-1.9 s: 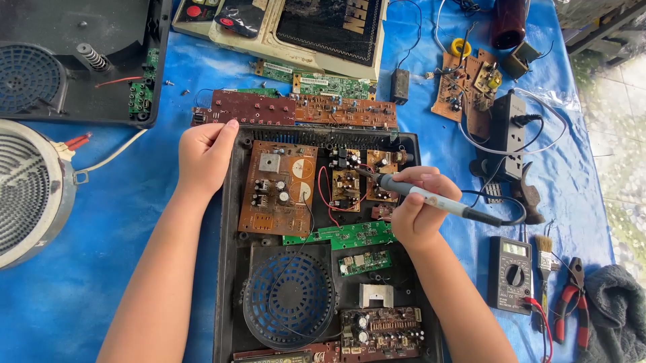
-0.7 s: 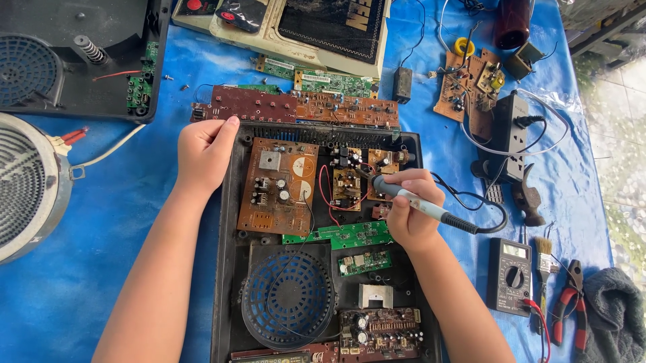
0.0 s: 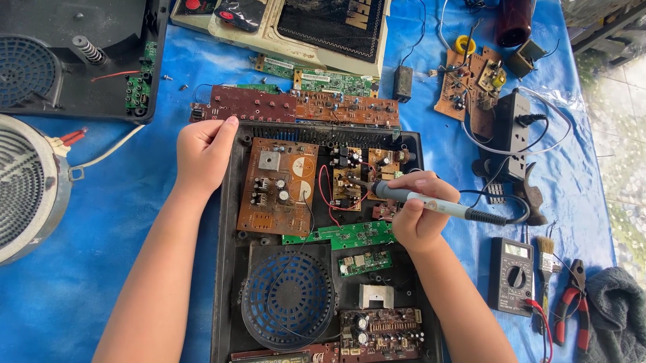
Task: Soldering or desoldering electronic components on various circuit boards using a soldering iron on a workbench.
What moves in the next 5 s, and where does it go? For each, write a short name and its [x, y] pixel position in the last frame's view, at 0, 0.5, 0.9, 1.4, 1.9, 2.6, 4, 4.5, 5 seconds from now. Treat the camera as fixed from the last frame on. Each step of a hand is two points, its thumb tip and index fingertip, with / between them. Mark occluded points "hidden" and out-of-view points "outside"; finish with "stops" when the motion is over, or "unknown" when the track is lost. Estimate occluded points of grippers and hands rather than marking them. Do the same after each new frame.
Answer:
light blue and gray soldering iron: [426, 202] [410, 207] [420, 208] [424, 202] [426, 198] [422, 204] [447, 193] [441, 194] [440, 197]
right hand: [421, 205]/[421, 185] [393, 208]/[397, 188] [408, 210]/[411, 188] [414, 202]/[415, 182] [422, 198]/[420, 177] [411, 207]/[414, 181] [447, 192]/[446, 165] [435, 192]/[434, 167] [430, 194]/[432, 168]

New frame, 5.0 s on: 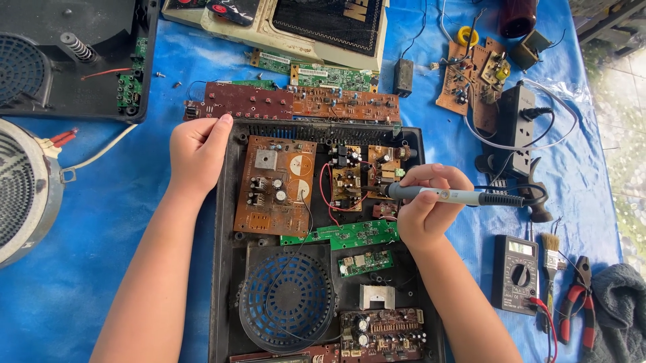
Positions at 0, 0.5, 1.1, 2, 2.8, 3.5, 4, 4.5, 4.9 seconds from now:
light blue and gray soldering iron: [442, 196] [442, 188] [448, 194] [441, 200] [427, 203] [426, 202] [431, 200] stops
right hand: [432, 193]/[434, 165] [428, 184]/[436, 159] [437, 191]/[446, 163] [433, 203]/[441, 171] [411, 203]/[420, 175] [412, 202]/[421, 175] [417, 202]/[424, 174] [425, 204]/[432, 174] [428, 202]/[434, 172]

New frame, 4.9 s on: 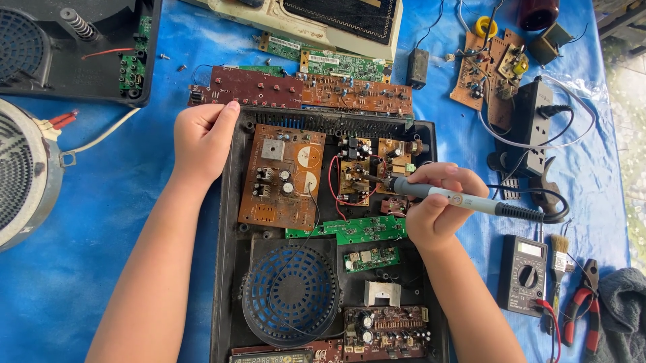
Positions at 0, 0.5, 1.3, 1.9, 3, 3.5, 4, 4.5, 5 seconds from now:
light blue and gray soldering iron: [450, 198] [452, 200] [492, 188] [463, 196] [522, 221] [496, 227] [477, 228] [463, 239] [469, 235]
right hand: [443, 200]/[450, 169] [449, 204]/[454, 170] [504, 192]/[493, 165] [464, 201]/[466, 172] [529, 224]/[525, 192] [489, 227]/[497, 197] [459, 226]/[471, 201] [441, 231]/[452, 206] [452, 229]/[466, 209]

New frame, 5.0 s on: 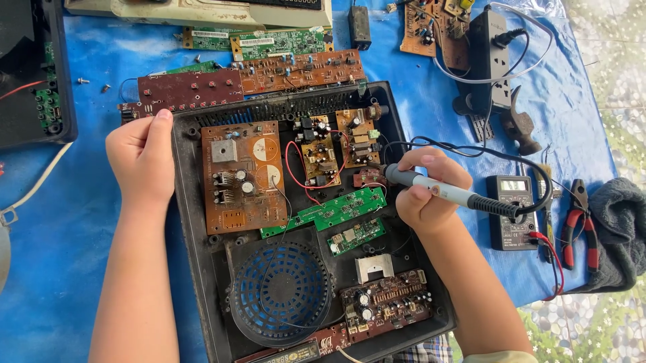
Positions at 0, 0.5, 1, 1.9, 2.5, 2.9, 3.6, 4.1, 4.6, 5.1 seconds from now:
light blue and gray soldering iron: [439, 190] [435, 189] [449, 191] [461, 161] [470, 150] [476, 152] [470, 156] [465, 154] [460, 152] [441, 146]
right hand: [421, 187]/[430, 163] [417, 187]/[428, 160] [437, 190]/[449, 163] [452, 160]/[452, 141] [465, 146]/[459, 134] [475, 149]/[469, 134] [462, 152]/[464, 141] [457, 148]/[460, 139] [449, 144]/[456, 134] [421, 140]/[429, 128]

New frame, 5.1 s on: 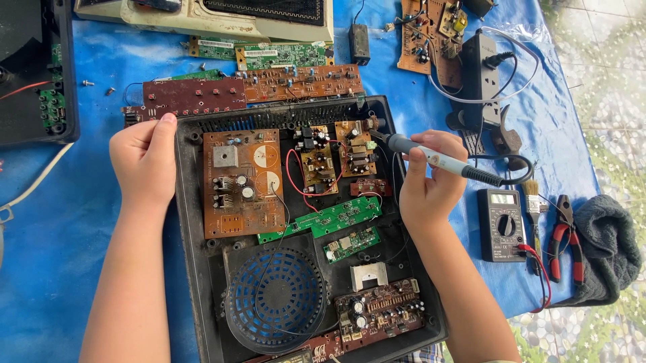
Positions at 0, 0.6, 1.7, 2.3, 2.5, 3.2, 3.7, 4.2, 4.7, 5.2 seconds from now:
light blue and gray soldering iron: [436, 158] [432, 162] [418, 169] [421, 164] [418, 162] [420, 170] [432, 151] [433, 144] stops
right hand: [417, 151]/[425, 141] [415, 155]/[422, 148] [399, 162]/[407, 149] [400, 157]/[409, 147] [398, 158]/[406, 146] [399, 165]/[410, 154] [423, 149]/[428, 135] [424, 139]/[429, 127] [429, 135]/[433, 122] [429, 135]/[432, 123]

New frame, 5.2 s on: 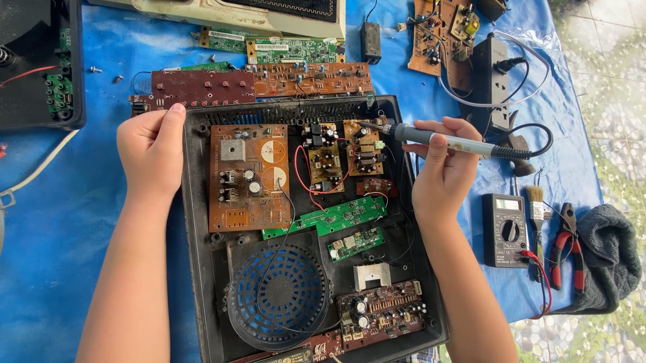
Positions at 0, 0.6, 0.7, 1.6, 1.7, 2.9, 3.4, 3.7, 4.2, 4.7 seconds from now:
light blue and gray soldering iron: [447, 142] [445, 141] [445, 142] [445, 145] [444, 144] [474, 161] [476, 172] [470, 169] [479, 174] [486, 179]
right hand: [441, 136]/[444, 125] [439, 136]/[445, 126] [440, 136]/[446, 126] [437, 140]/[441, 125] [437, 139]/[441, 126] [481, 158]/[471, 137] [498, 175]/[485, 151] [480, 169]/[468, 148] [482, 172]/[474, 158] [490, 177]/[481, 161]

